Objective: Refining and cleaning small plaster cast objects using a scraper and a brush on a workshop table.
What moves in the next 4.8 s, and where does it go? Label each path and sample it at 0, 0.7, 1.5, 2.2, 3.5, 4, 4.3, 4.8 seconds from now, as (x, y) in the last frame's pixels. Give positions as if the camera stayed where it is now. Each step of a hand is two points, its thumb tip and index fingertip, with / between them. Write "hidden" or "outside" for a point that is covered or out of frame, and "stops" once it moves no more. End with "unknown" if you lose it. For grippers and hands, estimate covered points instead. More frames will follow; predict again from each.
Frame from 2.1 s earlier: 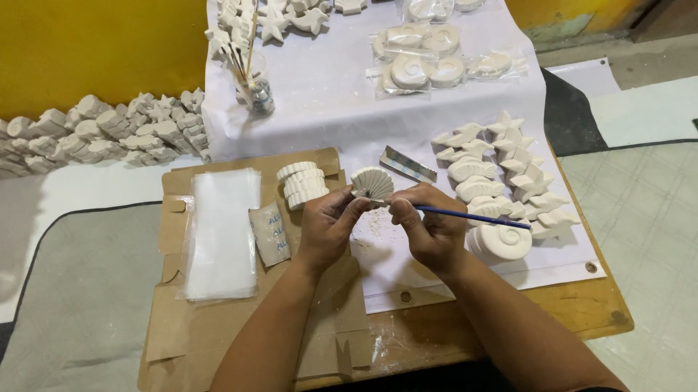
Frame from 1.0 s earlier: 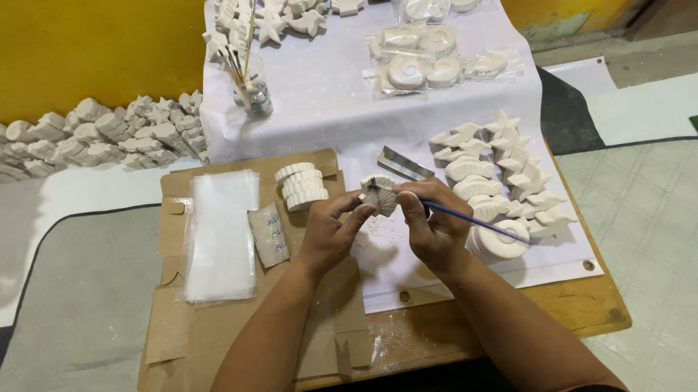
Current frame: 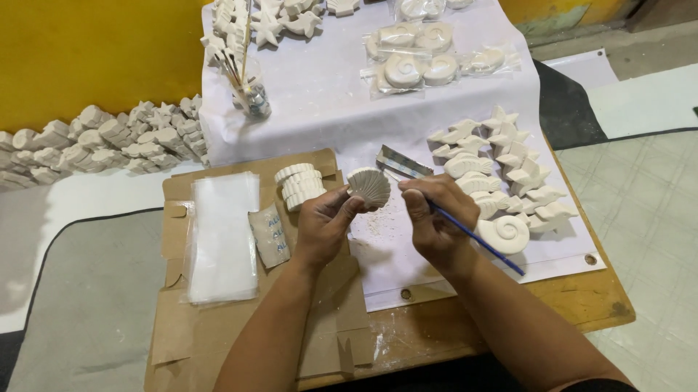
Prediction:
white plaster scallop shell: (369, 187) (359, 180) (357, 178) (362, 181) (372, 189) stops
blue-handled paintbrush: (453, 221) (451, 207) (452, 208) (451, 210) (456, 220) (451, 209) stops
left hand: (364, 197)/(371, 194) (353, 187)/(359, 183) (350, 191)/(354, 179) (358, 193)/(361, 186) (367, 199)/(371, 195) stops
right hand: (409, 188)/(401, 191) (403, 182)/(394, 187) (409, 180)/(399, 183) (405, 181)/(397, 186) (417, 186)/(406, 188) (407, 184)/(396, 188) (404, 187)/(395, 185) (397, 196)/(393, 210)

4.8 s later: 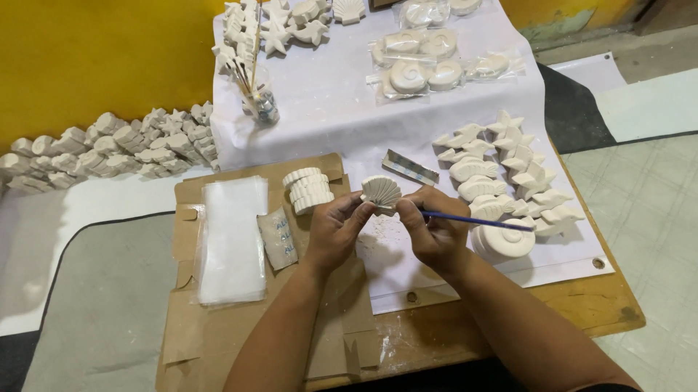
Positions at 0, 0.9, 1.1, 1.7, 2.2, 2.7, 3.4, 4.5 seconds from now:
white plaster scallop shell: (381, 194) (358, 179) (368, 185) (378, 193) (369, 186) (364, 183) (356, 177) (365, 197)
blue-handled paintbrush: (453, 217) (444, 213) (436, 213) (445, 210) (441, 214) (442, 214) (411, 207) (390, 213)
left hand: (373, 202)/(379, 194) (339, 184)/(356, 178) (354, 189)/(366, 181) (360, 196)/(370, 186) (353, 187)/(369, 187) (347, 185)/(363, 185) (339, 181)/(354, 182) (354, 185)/(357, 181)
right hand: (401, 199)/(397, 212) (408, 195)/(390, 185) (390, 203)/(378, 196) (394, 198)/(384, 200) (396, 195)/(382, 198) (396, 195)/(383, 198) (378, 192)/(394, 167) (361, 214)/(374, 178)

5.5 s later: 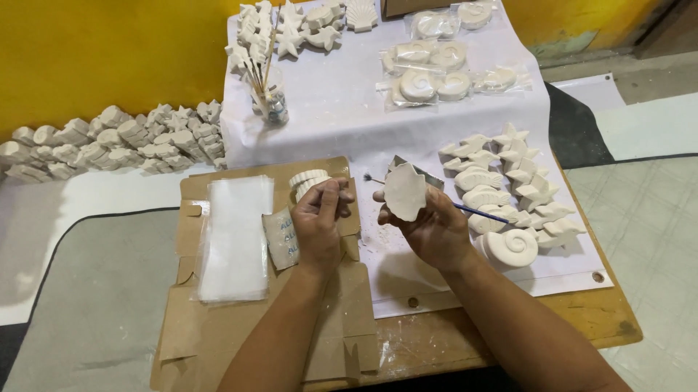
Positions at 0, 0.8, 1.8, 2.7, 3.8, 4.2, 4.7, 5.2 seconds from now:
white plaster scallop shell: (405, 192) (412, 189) (383, 214) (313, 182) (368, 211) (362, 209) (368, 209) (371, 210)
blue-handled paintbrush: (447, 204) (439, 201) (442, 222) (324, 292) stops
folded gray scraper strip: (422, 176) (422, 176) (422, 176) (399, 174) (396, 195) (397, 197) stops
left hand: (332, 182)/(345, 181) (309, 176)/(327, 173) (372, 207)/(374, 191) (313, 175)/(315, 165) (377, 206)/(376, 192) (370, 201)/(370, 189) (375, 205)/(373, 188) (380, 207)/(378, 190)
right hand: (432, 192)/(396, 181) (440, 188)/(400, 176) (405, 208)/(375, 204) (392, 201)/(393, 174) (389, 197)/(400, 207) stops

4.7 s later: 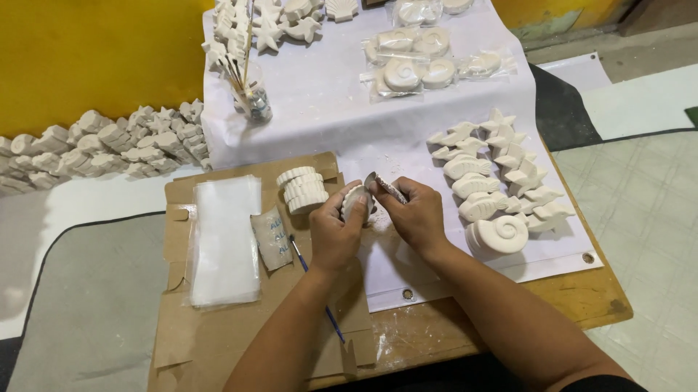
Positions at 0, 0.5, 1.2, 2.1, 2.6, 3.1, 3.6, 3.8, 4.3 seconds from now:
folded gray scraper strip: (386, 188) (388, 189) (386, 192) (385, 192) (404, 169) (395, 176) (387, 178) (381, 186) (384, 188)
left hand: (363, 200)/(361, 183) (368, 202)/(366, 184) (365, 199)/(361, 182) (365, 199)/(362, 182) (372, 200)/(368, 184) (358, 191)/(361, 182) (355, 189)/(376, 195) (353, 186)/(373, 190) (368, 203)/(375, 184)
right hand: (374, 185)/(389, 203) (375, 188)/(386, 203) (371, 192)/(383, 208) (372, 195)/(383, 210) (397, 166)/(399, 187) (387, 176)/(390, 163) (394, 173)/(386, 190) (388, 178)/(386, 171) (389, 180)/(393, 178)

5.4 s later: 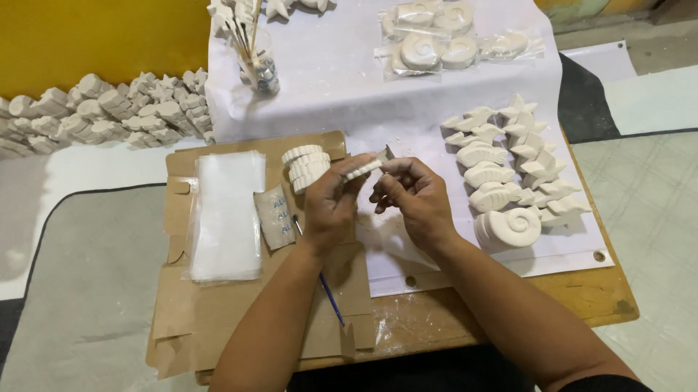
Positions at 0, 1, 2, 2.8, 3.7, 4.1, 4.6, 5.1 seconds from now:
white plaster scallop shell: (363, 170) (314, 150) (344, 156) (344, 159) (344, 167) stops
blue-handled paintbrush: (320, 272) (399, 189) (429, 175) (444, 170) (438, 190) (445, 186) (450, 182) (443, 187)
left hand: (363, 176)/(370, 159) (316, 153)/(312, 135) (331, 171)/(341, 136) (354, 163)/(349, 143) (358, 169)/(357, 153) stops
right hand: (382, 177)/(382, 171) (404, 186)/(384, 174) (421, 161)/(400, 174) (444, 160)/(414, 168) (436, 179)/(413, 198) (442, 171)/(416, 187) (453, 167)/(427, 187) (446, 173)/(419, 192)

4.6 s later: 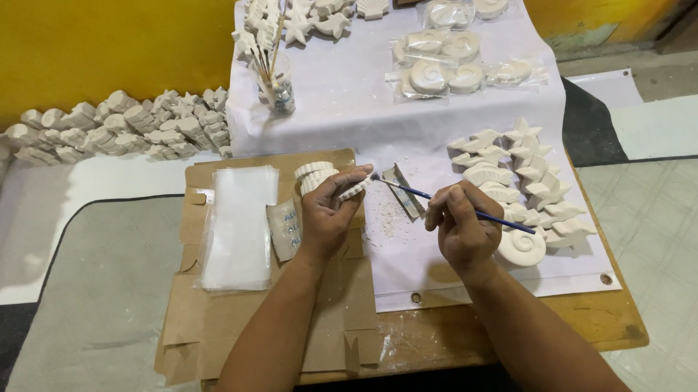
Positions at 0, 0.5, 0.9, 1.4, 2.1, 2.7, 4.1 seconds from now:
white plaster scallop shell: (353, 188) (355, 188) (358, 186) (352, 190) (356, 190) (357, 192) (399, 203)
blue-handled paintbrush: (453, 205) (446, 209) (430, 224) (430, 223) (430, 230) (428, 232) (329, 262)
left hand: (366, 190)/(367, 176) (367, 189)/(369, 176) (365, 188)/(366, 175) (365, 187)/(364, 175) (363, 188)/(357, 181) (357, 189)/(356, 178) (395, 207)/(395, 187)
right hand: (456, 190)/(431, 209) (449, 196)/(423, 213) (429, 213)/(409, 231) (428, 213)/(406, 229) (431, 216)/(411, 236) (429, 216)/(408, 234) (392, 190)/(378, 198)

